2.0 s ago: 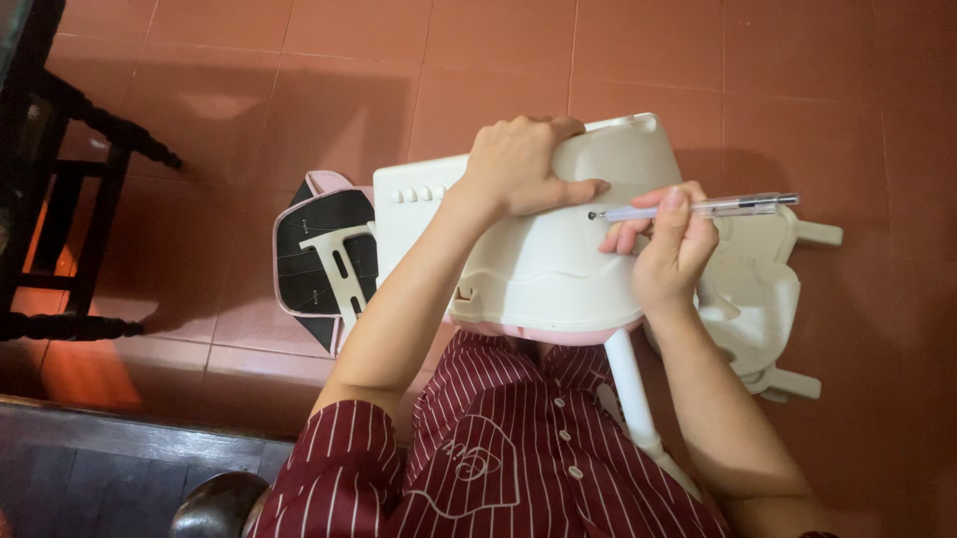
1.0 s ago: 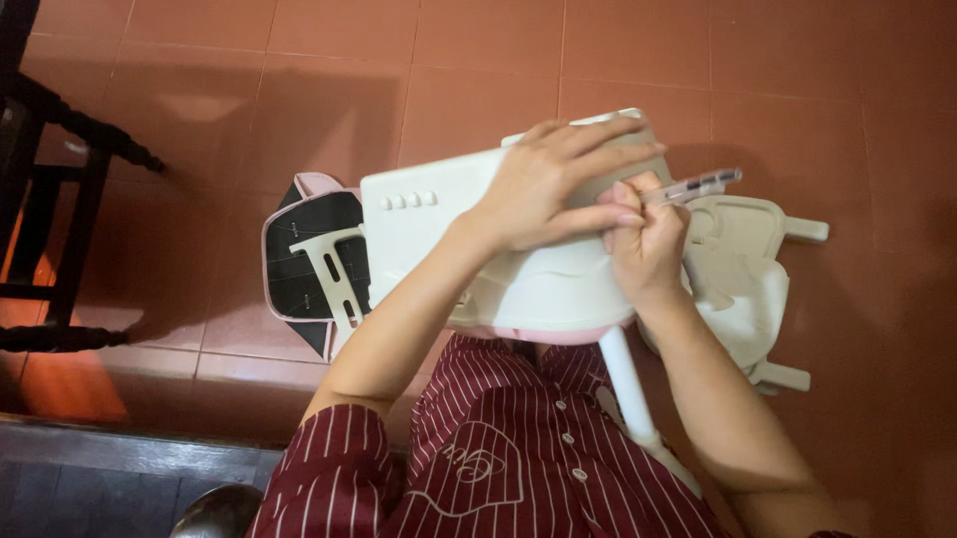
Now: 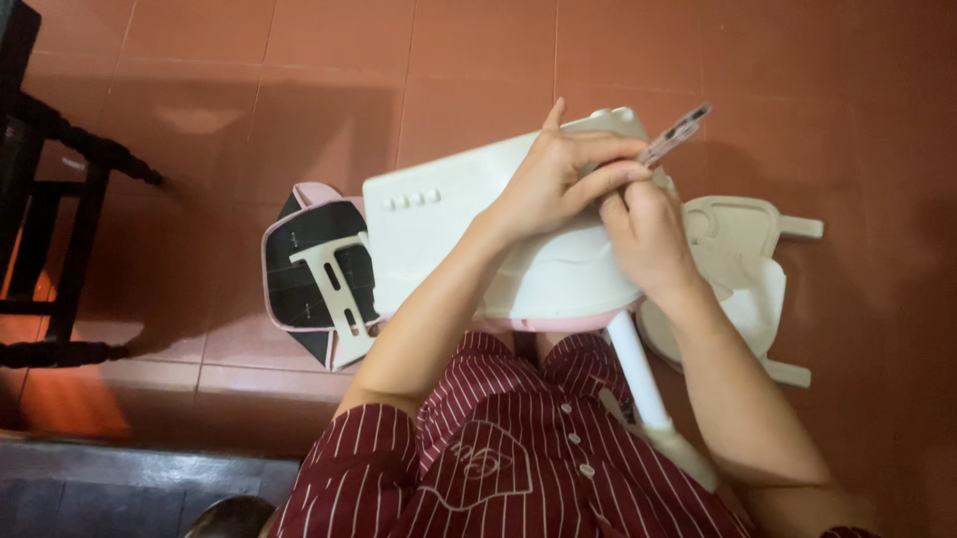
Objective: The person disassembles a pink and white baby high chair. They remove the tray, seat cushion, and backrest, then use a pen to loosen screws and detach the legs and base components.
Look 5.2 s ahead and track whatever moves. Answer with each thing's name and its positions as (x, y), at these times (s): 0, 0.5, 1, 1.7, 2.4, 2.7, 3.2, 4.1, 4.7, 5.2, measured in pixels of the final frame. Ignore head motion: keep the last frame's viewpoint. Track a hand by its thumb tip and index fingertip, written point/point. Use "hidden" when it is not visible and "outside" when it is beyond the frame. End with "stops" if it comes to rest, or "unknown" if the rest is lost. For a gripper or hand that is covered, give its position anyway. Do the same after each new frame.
white and pink high chair base: (516, 224) (529, 227) (542, 236) (542, 239) (535, 220) (529, 233) (532, 196) (535, 201) (520, 195) (503, 194)
clear pen: (655, 151) (674, 157) (667, 138) (657, 134) (521, 81) (566, 81) (531, 91) (539, 100) (511, 84) (462, 86)
white chair leg: (643, 389) (633, 399) (659, 409) (643, 404) (670, 399) (653, 400) (676, 374) (754, 418) (774, 427) (680, 337)
left hand: (630, 173)/(641, 153) (646, 184)/(660, 168) (647, 175)/(659, 158) (647, 169)/(655, 147) (563, 62)/(561, 91) (592, 90)/(550, 87) (599, 99)/(533, 101) (602, 106)/(535, 115) (572, 83)/(509, 91) (507, 82)/(451, 108)
right hand: (602, 185)/(608, 184) (629, 345)/(591, 357) (643, 351)/(615, 378) (639, 358)/(618, 383) (639, 374)/(636, 373) (620, 385)/(621, 383) (645, 371)/(661, 364) (729, 420)/(731, 415) (775, 467)/(774, 453) (665, 331)/(673, 351)

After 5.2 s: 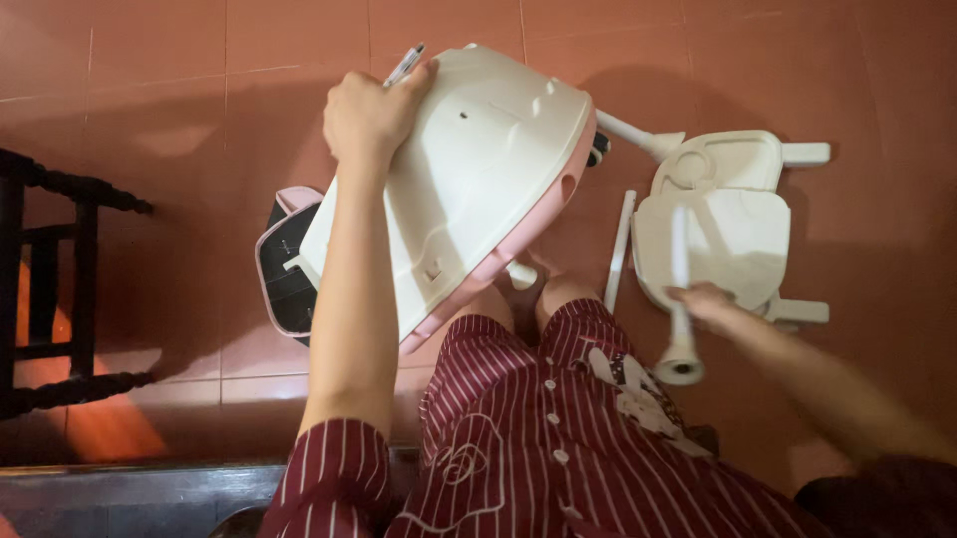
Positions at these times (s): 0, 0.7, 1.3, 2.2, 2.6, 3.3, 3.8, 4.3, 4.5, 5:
white and pink high chair base: (456, 187) (473, 173) (476, 196) (527, 166) (473, 179) (467, 214) stops
clear pen: (389, 82) (367, 102) (340, 158) (397, 172) (470, 183) (507, 163) (543, 128) (522, 118) (508, 113) (505, 113)
white chair leg: (680, 296) (627, 265) (606, 281) stops
white chair leg: (631, 134) (631, 134) (676, 166) (613, 211) (492, 310) (475, 356) stops
left hand: (433, 69)/(385, 107) (412, 91)/(369, 133) (384, 150)/(366, 164) (403, 148)/(415, 172) (422, 108)/(480, 147) (462, 129)/(502, 120) (466, 98)/(491, 110) (470, 101)/(474, 116) stops
right hand: (667, 291)/(679, 310) (625, 284)/(637, 282) (693, 180)/(689, 168) (629, 241)/(641, 213) (502, 330)/(508, 308) (536, 179)/(535, 162) (539, 144)/(542, 141) (507, 138)/(512, 116) (492, 135)/(497, 115) (491, 135)/(495, 117)

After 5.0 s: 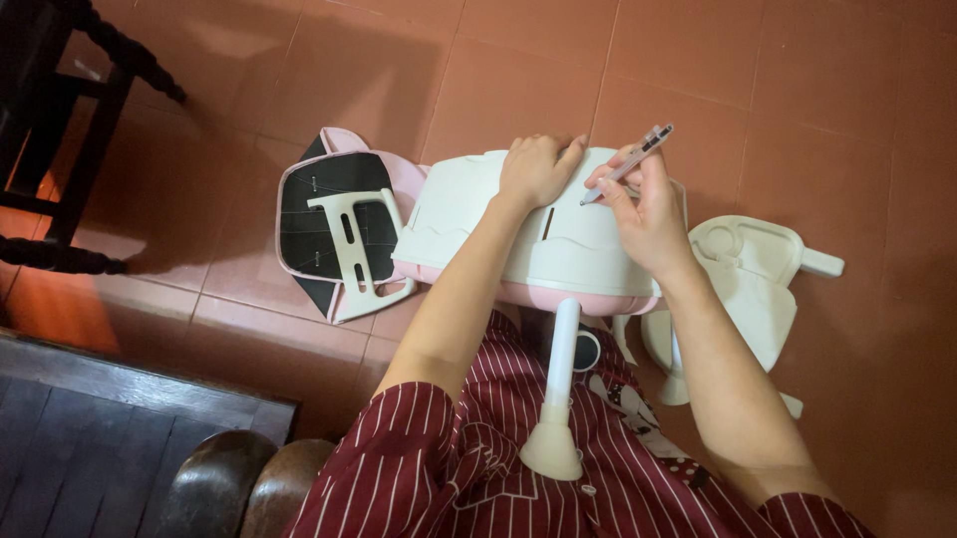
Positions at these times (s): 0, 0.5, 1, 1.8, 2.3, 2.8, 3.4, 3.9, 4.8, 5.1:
white and pink high chair base: (535, 232) (535, 233) (538, 230) (522, 227) (537, 229) (538, 254) (525, 243) (538, 219) (537, 208) (535, 211)
clear pen: (627, 164) (615, 167) (626, 167) (604, 169) (590, 151) (619, 169) (607, 150) (678, 155) (638, 289) (657, 303)
white chair leg: (559, 383) (559, 383) (559, 383) (563, 387) (528, 399) (469, 445) (440, 422) (468, 397) (660, 373) (670, 399)
left hand: (584, 141)/(574, 155) (585, 142)/(576, 154) (558, 153)/(547, 143) (595, 339)/(545, 320) (549, 351)/(541, 341) (490, 430)/(492, 420) (460, 427)/(437, 397) (490, 414)/(483, 397) (578, 197)/(565, 105) (582, 157)/(530, 123)
right hand: (606, 179)/(615, 165) (598, 182)/(607, 170) (600, 181)/(615, 173) (578, 177)/(589, 169) (570, 161)/(583, 155) (597, 173)/(616, 161) (580, 154)/(592, 158) (639, 156)/(658, 142) (613, 317)/(612, 282) (631, 329)/(625, 311)

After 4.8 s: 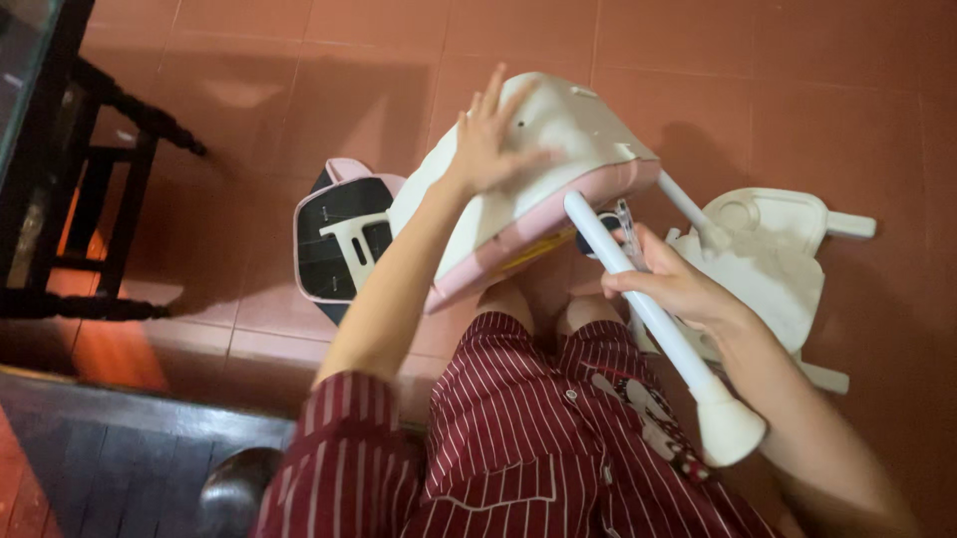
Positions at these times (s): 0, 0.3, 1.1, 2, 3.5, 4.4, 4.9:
white and pink high chair base: (523, 182) (527, 190) (527, 203) (526, 195) (530, 160) (560, 191) (528, 208)
clear pen: (631, 247) (654, 259) (678, 302) hidden hidden (613, 364) (703, 245)
white chair leg: (658, 321) (674, 348) (721, 391) (672, 368) (653, 336) stops
white chair leg: (688, 209) (688, 209) (688, 209) (688, 209) (725, 178) (562, 326) (556, 323)
left hand: (561, 167)/(536, 81) (562, 129)/(511, 106) (556, 120)/(514, 130) (518, 107)/(483, 125) (413, 104)/(424, 145) (533, 95)/(520, 115) (566, 96)/(555, 122)
right hand: (610, 277)/(606, 244) (631, 287)/(624, 272) (647, 336)/(665, 321) (654, 344)/(681, 337) (771, 201)/(754, 211) (588, 352)/(591, 372) (672, 204)/(649, 227)

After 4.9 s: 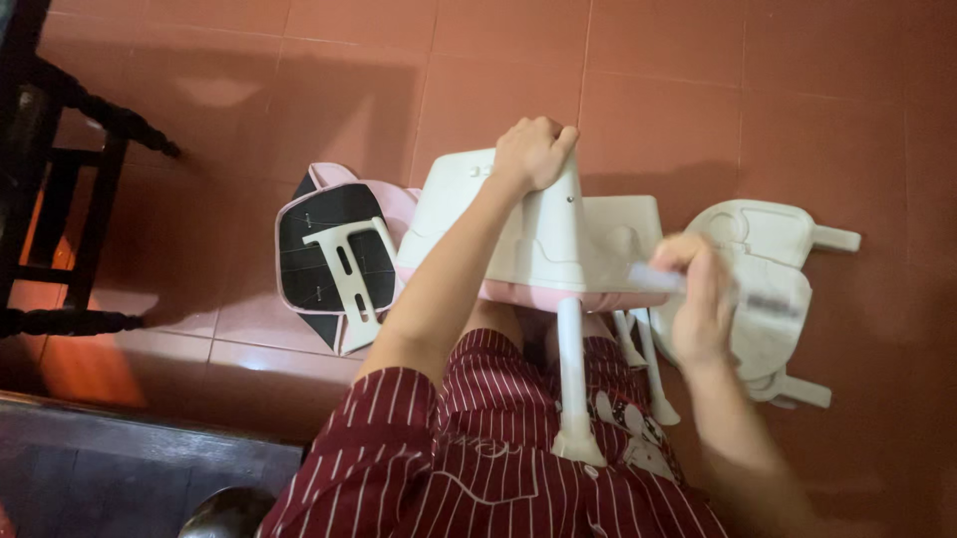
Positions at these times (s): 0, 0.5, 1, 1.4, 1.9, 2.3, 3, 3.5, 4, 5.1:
white and pink high chair base: (531, 236) (522, 232) (517, 232) (513, 233) (517, 231) (516, 230) (522, 243) (527, 240) (538, 246) (551, 238)
clear pen: (715, 293) (658, 174) (642, 172) (641, 173) (627, 163) (622, 158) (636, 147) (623, 138) (627, 124) (609, 99)
white chair leg: (573, 380) (573, 380) (573, 380) (573, 380) (573, 380) (573, 380) (573, 380) (573, 380) (673, 358) (678, 362)
left hand: (574, 128)/(560, 151) (579, 130)/(568, 151) (577, 132)/(566, 153) (572, 131)/(562, 153) (570, 124)/(559, 147) (575, 117)/(573, 141) (603, 211)/(598, 193) (599, 195)/(590, 189) (607, 183)/(592, 179) (601, 158)/(584, 163)
right hand: (686, 251)/(659, 270) (673, 132)/(639, 177) (652, 127)/(632, 176) (648, 127)/(628, 176) (620, 130)/(611, 178) (609, 125)/(597, 183) (620, 123)/(606, 178) (641, 223)/(669, 208) (644, 312)/(647, 334) (669, 372)/(683, 368)

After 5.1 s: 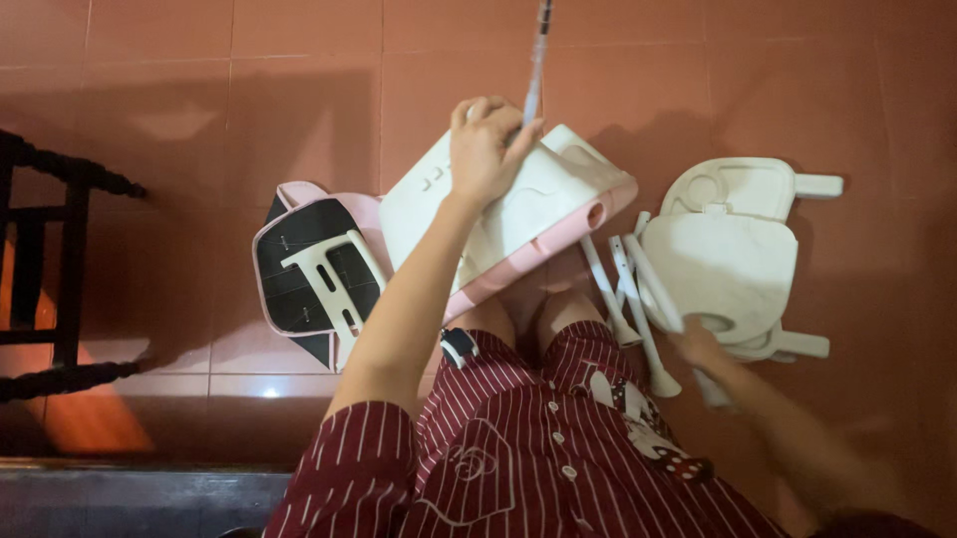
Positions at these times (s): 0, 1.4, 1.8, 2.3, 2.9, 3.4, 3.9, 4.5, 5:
white and pink high chair base: (505, 217) (497, 182) (507, 172) (473, 166) (494, 185) (520, 198) (505, 197) (492, 198) (489, 193)
clear pen: (537, 63) (596, 50) (657, 87) (646, 125) (589, 201) (618, 235) (612, 250) (688, 275) (682, 297)
white chair leg: (668, 317) (584, 285) stops
black and white caster wheel: (458, 347) (458, 347) (458, 347) (458, 347) (498, 220) (558, 268) (571, 301) (642, 308) (636, 320)
left hand: (540, 126)/(526, 134) (395, 269)/(381, 275) (432, 249)/(405, 229) (402, 208)/(327, 162) (517, 216)/(451, 154) (534, 302)/(531, 225) (582, 130)/(538, 123) (474, 103)/(450, 121) (478, 99)/(456, 122)
right hand: (662, 328)/(676, 322) (559, 65)/(545, 82) (607, 85)/(593, 95) (607, 122)/(599, 130) (577, 212)/(562, 223) (553, 256)/(584, 261) (558, 294)/(586, 291) (638, 284)/(653, 289) (643, 298)/(639, 305)

